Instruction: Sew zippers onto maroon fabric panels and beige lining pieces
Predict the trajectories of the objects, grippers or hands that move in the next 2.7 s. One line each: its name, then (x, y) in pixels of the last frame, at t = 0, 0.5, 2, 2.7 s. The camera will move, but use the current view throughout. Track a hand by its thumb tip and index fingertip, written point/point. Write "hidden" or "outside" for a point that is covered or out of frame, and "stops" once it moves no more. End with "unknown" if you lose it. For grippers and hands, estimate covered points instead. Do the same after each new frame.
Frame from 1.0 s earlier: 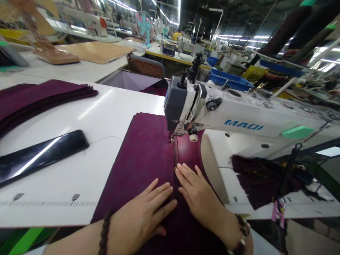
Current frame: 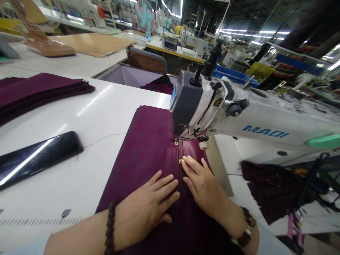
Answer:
maroon fabric panel with zipper: (170, 174) (168, 161) (169, 151) (168, 148)
beige lining piece: (219, 164) (216, 157) (214, 152) (214, 153)
left hand: (172, 219)/(180, 195) (174, 193)/(178, 176) (176, 189)/(179, 164) (174, 179)/(178, 157)
right hand: (187, 176)/(180, 161) (184, 159)/(178, 148) (183, 148)/(176, 144) (182, 145)/(181, 154)

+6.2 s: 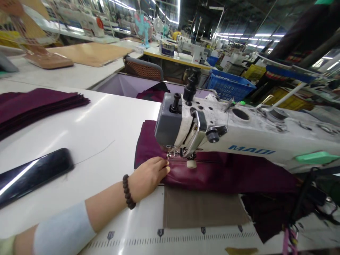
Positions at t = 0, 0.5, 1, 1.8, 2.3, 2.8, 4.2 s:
maroon fabric panel with zipper: (205, 172) (207, 162) (208, 164) (207, 165) (207, 167) (200, 171) (184, 174)
left hand: (167, 171)/(171, 172) (160, 159)/(166, 159) (166, 169)/(166, 161) (163, 159)/(171, 165) (164, 160)/(171, 165) (174, 162)/(169, 165) (167, 179)/(167, 160)

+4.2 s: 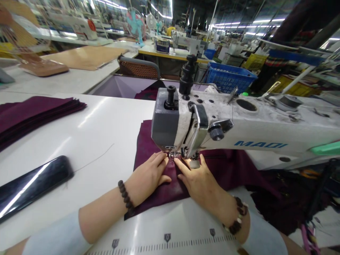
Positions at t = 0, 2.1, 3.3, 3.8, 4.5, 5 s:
left hand: (171, 180)/(169, 161) (174, 179)/(169, 164) (173, 180)/(170, 159) (174, 179)/(170, 157) (174, 175)/(171, 154) (174, 173)/(171, 155)

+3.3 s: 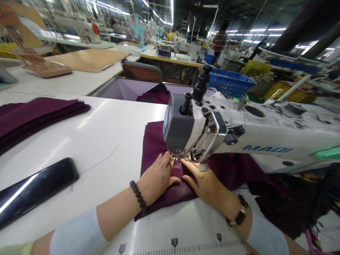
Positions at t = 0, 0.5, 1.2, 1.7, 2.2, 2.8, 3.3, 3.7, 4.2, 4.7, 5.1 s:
maroon fabric panel with zipper: (189, 176) (191, 175) (190, 173) (191, 172) (203, 211) (194, 210) (184, 208) (184, 206) (186, 205) (190, 219) (190, 227)
left hand: (178, 183)/(174, 162) (179, 182)/(175, 160) (179, 178)/(176, 157) (179, 176)/(175, 158) (176, 179)/(175, 168) (176, 196)/(178, 164) (173, 196)/(178, 167) (173, 194)/(177, 165) (172, 193)/(176, 173) outside outside
right hand: (185, 175)/(180, 161) (186, 175)/(178, 161) (184, 172)/(180, 159) (185, 171)/(187, 160) (196, 185)/(187, 181) (185, 178)/(181, 161) (181, 180)/(180, 161) (180, 178)/(179, 160) (187, 179)/(179, 169) (187, 185)/(178, 187) (186, 186)/(176, 191)

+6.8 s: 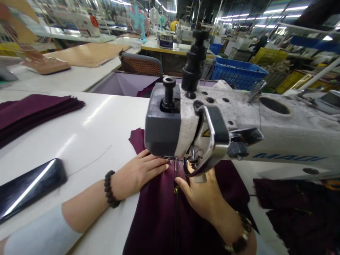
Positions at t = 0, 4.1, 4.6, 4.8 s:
maroon fabric panel with zipper: (178, 205) hidden hidden (187, 191)
right hand: (177, 178)/(181, 170) outside outside outside

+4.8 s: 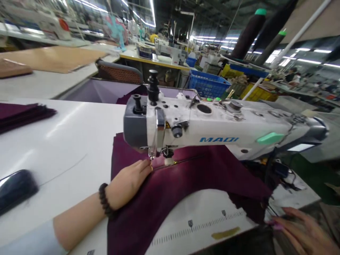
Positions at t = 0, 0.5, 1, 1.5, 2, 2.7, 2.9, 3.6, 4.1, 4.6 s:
maroon fabric panel with zipper: (165, 181) (159, 187) (156, 189) (156, 190) (155, 189) (155, 189) (155, 188) (155, 188) (157, 188) (161, 187)
pink-handled thread snips: (276, 218) (168, 166) (160, 170) (158, 170) (157, 170) (158, 170) (157, 169) (159, 169) (171, 164) (176, 160)
left hand: (152, 171)/(154, 172) (151, 172)/(154, 174) (147, 177)/(151, 179) (143, 177)/(154, 179) (146, 177)/(151, 180) (144, 176)/(152, 179) (142, 179)/(154, 180) (142, 179)/(155, 179) (148, 173)/(151, 176) (151, 170)/(152, 170)
right hand: (280, 231)/(270, 221) (174, 171)/(172, 166) (165, 171)/(162, 165) (165, 171)/(161, 165) (162, 171)/(161, 166) (164, 172)/(161, 164) (163, 172)/(160, 165) (164, 172)/(157, 169) (171, 165)/(173, 166) (170, 164)/(176, 160)

